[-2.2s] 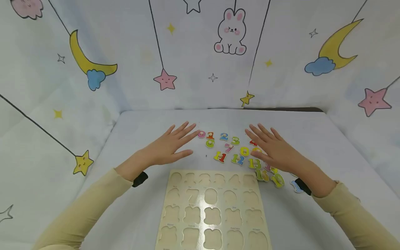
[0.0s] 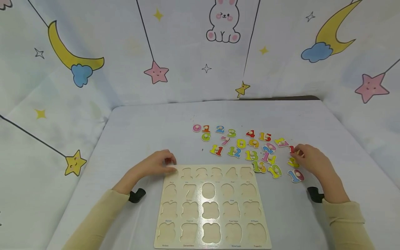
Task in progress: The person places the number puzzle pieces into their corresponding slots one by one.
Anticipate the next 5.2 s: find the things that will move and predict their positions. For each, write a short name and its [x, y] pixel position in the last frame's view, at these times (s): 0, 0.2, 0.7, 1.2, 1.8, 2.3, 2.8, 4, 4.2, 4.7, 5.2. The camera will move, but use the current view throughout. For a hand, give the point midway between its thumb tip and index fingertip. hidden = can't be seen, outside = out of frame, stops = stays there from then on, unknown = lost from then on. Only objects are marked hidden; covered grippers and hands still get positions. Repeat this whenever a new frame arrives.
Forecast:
yellow number 5 puzzle piece: [294, 163] [294, 163] [294, 163] [295, 162] [297, 161] [295, 160] [266, 155] [246, 173] stops
right hand: [294, 157] [295, 158] [296, 162] [298, 163] [299, 162] [300, 158] [271, 154] [250, 169] [249, 169] [243, 170] [243, 176]

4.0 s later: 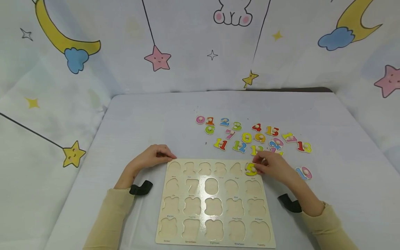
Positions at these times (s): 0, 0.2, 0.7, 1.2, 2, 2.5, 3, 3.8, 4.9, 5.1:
red and yellow number 18 puzzle piece: [304, 147] [304, 147] [304, 147] [304, 147] [304, 147] [304, 147] [304, 147] [306, 149] [235, 204] [223, 206]
right hand: [256, 166] [254, 167] [248, 168] [248, 173] [250, 170] [301, 138] [306, 148] [309, 154] [234, 201] [222, 204]

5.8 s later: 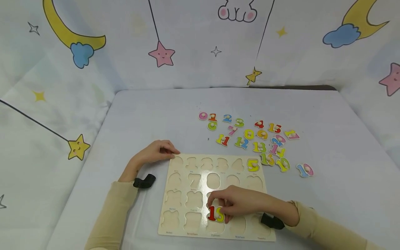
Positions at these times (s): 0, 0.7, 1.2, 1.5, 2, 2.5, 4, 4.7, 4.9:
red and yellow number 18 puzzle piece: [216, 214] [217, 219] [215, 223] stops
right hand: [216, 212] [216, 217] [214, 220] [214, 216] [217, 218] [219, 216] [257, 157] [282, 161] [283, 164]

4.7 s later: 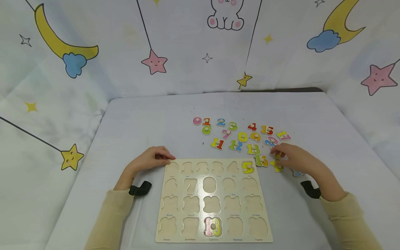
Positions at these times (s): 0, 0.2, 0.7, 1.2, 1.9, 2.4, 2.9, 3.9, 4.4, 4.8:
yellow and green number 19 puzzle piece: [277, 166] [277, 166] [279, 165] [280, 164] [278, 163] [263, 166] [241, 192] [234, 220] [235, 227] [235, 226]
right hand: [275, 161] [277, 164] [278, 168] [280, 166] [284, 162] [268, 163] [245, 186] [237, 215] [240, 221] [239, 222]

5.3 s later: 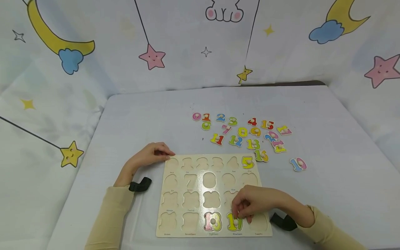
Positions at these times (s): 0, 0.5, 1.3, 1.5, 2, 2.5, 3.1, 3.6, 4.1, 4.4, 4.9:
green and orange number 16 puzzle piece: [261, 156] [261, 156] [261, 156] [261, 156] [261, 156] [261, 157] [263, 157] [262, 155] [242, 151] [223, 161] [203, 179]
right hand: [239, 220] [239, 220] [254, 175] [264, 159] [267, 152] [265, 158] [268, 155] [268, 152] [251, 150] [232, 158] [210, 176]

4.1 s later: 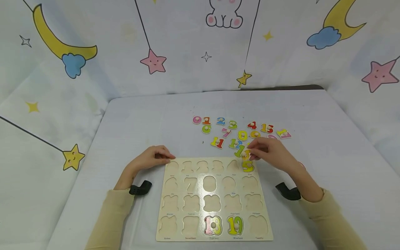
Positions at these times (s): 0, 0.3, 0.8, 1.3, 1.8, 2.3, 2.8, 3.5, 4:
green and orange number 16 puzzle piece: [242, 153] [224, 163] [204, 180] [191, 198] [181, 202] [170, 202] [169, 204] [188, 201] [190, 202]
right hand: [251, 153] [232, 161] [211, 178] [197, 195] [186, 198] [176, 198] [175, 200] [192, 197] [195, 197]

